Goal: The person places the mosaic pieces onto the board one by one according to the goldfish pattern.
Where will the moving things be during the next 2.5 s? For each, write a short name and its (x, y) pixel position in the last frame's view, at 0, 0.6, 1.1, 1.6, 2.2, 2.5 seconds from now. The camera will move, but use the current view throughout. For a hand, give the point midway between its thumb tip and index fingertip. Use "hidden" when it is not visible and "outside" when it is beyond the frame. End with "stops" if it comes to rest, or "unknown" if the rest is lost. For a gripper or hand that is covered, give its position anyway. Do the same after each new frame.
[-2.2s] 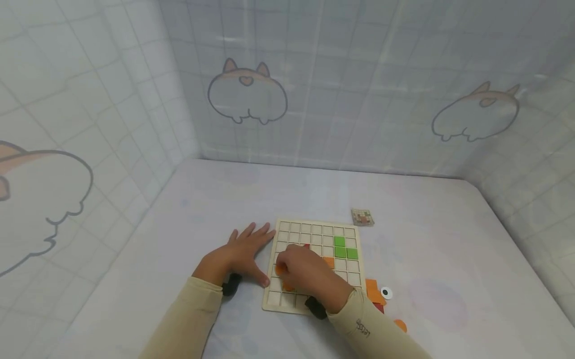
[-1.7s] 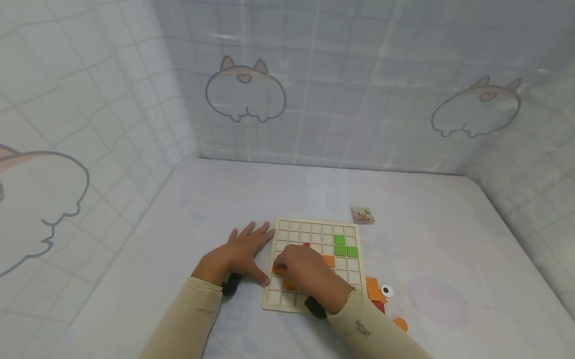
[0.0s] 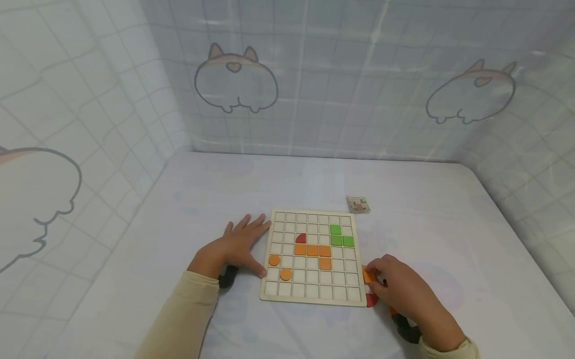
orange square piece: (369, 276) (332, 263) (312, 264) stops
white round eye piece: (385, 282) (385, 282) (385, 282) (385, 279) (386, 275) (359, 258)
right hand: (360, 283) (326, 271) (306, 271) (365, 271) (377, 284) (357, 265)

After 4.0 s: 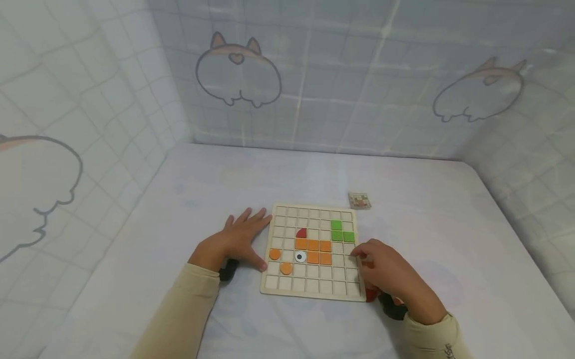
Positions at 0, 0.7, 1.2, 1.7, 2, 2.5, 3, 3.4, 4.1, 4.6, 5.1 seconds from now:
orange square piece: hidden (371, 278) (375, 274) (373, 268) (334, 272) (326, 271) stops
orange square piece: (367, 265) (367, 265) (367, 265) (367, 265) (367, 265) (367, 265) (367, 265) (368, 263) (336, 265) (313, 270) (313, 269)
right hand: (350, 265) (363, 278) (363, 280) (361, 273) (326, 279) (318, 275) (360, 265) (362, 266) (330, 272) (302, 279) (344, 264)

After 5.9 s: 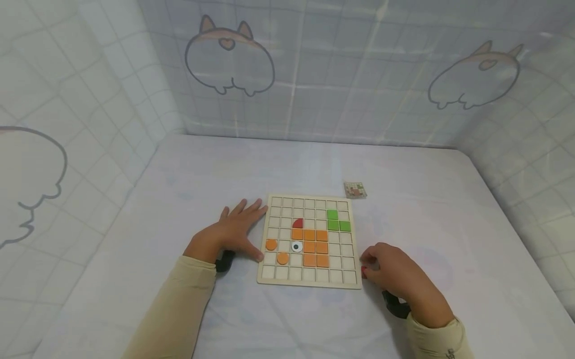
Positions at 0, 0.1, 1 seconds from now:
red quarter-circle piece: (365, 271) (365, 271) (360, 260)

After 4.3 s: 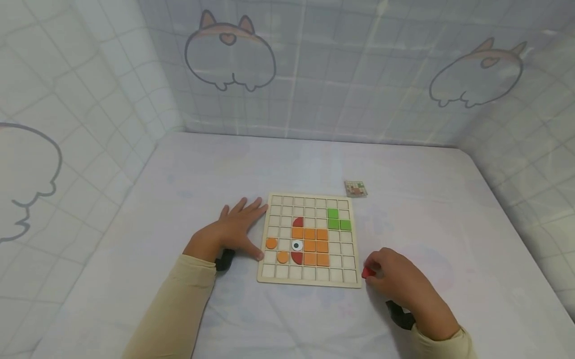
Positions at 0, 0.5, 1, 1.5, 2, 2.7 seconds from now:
red quarter-circle piece: (368, 271) (365, 265) (337, 259) stops
right hand: (361, 279) (359, 273) (330, 266) (328, 266) (370, 280) (379, 277)

